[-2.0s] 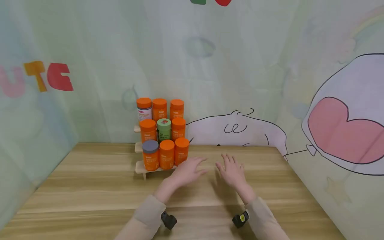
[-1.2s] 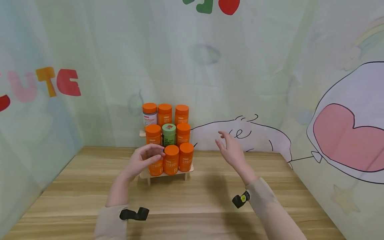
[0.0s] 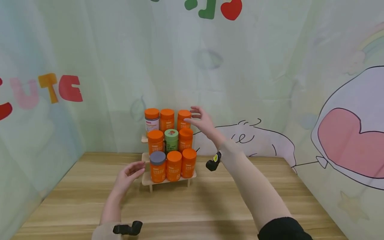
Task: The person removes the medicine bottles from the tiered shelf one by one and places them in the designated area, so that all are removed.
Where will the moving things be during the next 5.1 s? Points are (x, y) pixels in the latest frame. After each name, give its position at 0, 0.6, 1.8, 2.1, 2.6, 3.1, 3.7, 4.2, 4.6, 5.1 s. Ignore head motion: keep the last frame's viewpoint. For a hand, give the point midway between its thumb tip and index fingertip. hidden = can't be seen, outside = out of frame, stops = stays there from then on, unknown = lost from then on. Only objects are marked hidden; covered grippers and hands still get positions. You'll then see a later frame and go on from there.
small orange bottle: (184, 120) (184, 121) (198, 122) (205, 127) (206, 140) (202, 152) (200, 158) stops
left hand: (138, 165) (138, 171) (142, 174) stops
right hand: (181, 114) (177, 118) (190, 116) (197, 121) (198, 134) (195, 145) (193, 152) (192, 153) (192, 153) (200, 144)

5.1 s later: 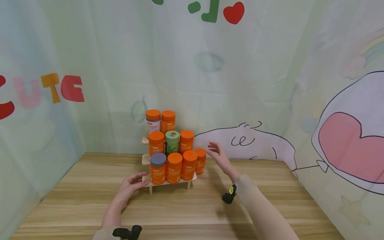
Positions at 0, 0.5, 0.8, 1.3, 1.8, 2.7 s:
right hand: (201, 146) (201, 130) (192, 120) (175, 111) (163, 112) (161, 121)

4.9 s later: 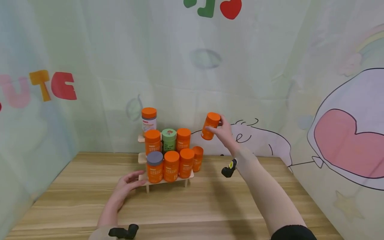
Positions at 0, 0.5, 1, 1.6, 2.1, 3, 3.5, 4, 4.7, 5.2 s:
small orange bottle: (211, 126) (214, 141) (213, 150) (211, 159) (211, 159) (210, 160) (210, 161) stops
right hand: (202, 121) (206, 135) (204, 145) (203, 152) (202, 153) (202, 155) (203, 150) (205, 138) (185, 114) (164, 106)

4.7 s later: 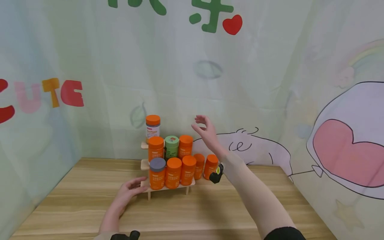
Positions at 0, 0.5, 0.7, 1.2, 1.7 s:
right hand: (187, 121) (168, 113) (159, 113) (148, 115) (144, 120)

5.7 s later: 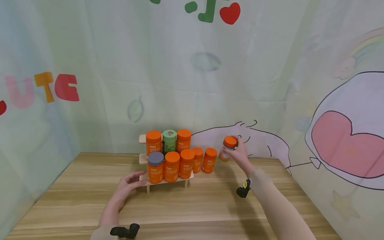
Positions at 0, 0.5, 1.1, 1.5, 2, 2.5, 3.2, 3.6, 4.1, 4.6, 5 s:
white-labeled bottle with orange cap: (227, 149) (223, 158) (222, 161) stops
orange bottle: (184, 141) (184, 141) (184, 141) (184, 141) (184, 141) (184, 141) (184, 141) (184, 142) (184, 142) (189, 140) (202, 137)
right hand: (220, 142) (215, 152) (214, 155) (215, 155) (219, 148) (202, 133) (179, 135) (177, 136) (175, 137) (181, 134) (195, 129)

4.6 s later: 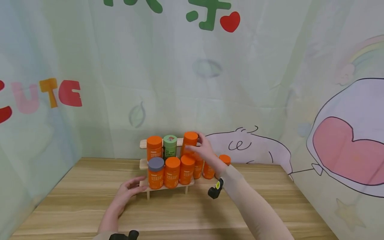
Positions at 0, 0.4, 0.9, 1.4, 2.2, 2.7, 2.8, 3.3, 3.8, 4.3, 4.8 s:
orange bottle: (190, 145) (203, 142) (223, 142) (238, 148) (239, 166) (236, 169) stops
right hand: (182, 138) (195, 134) (215, 135) (230, 140) (232, 158) (229, 162) (229, 162) (229, 161) (230, 146) (211, 133) (180, 132)

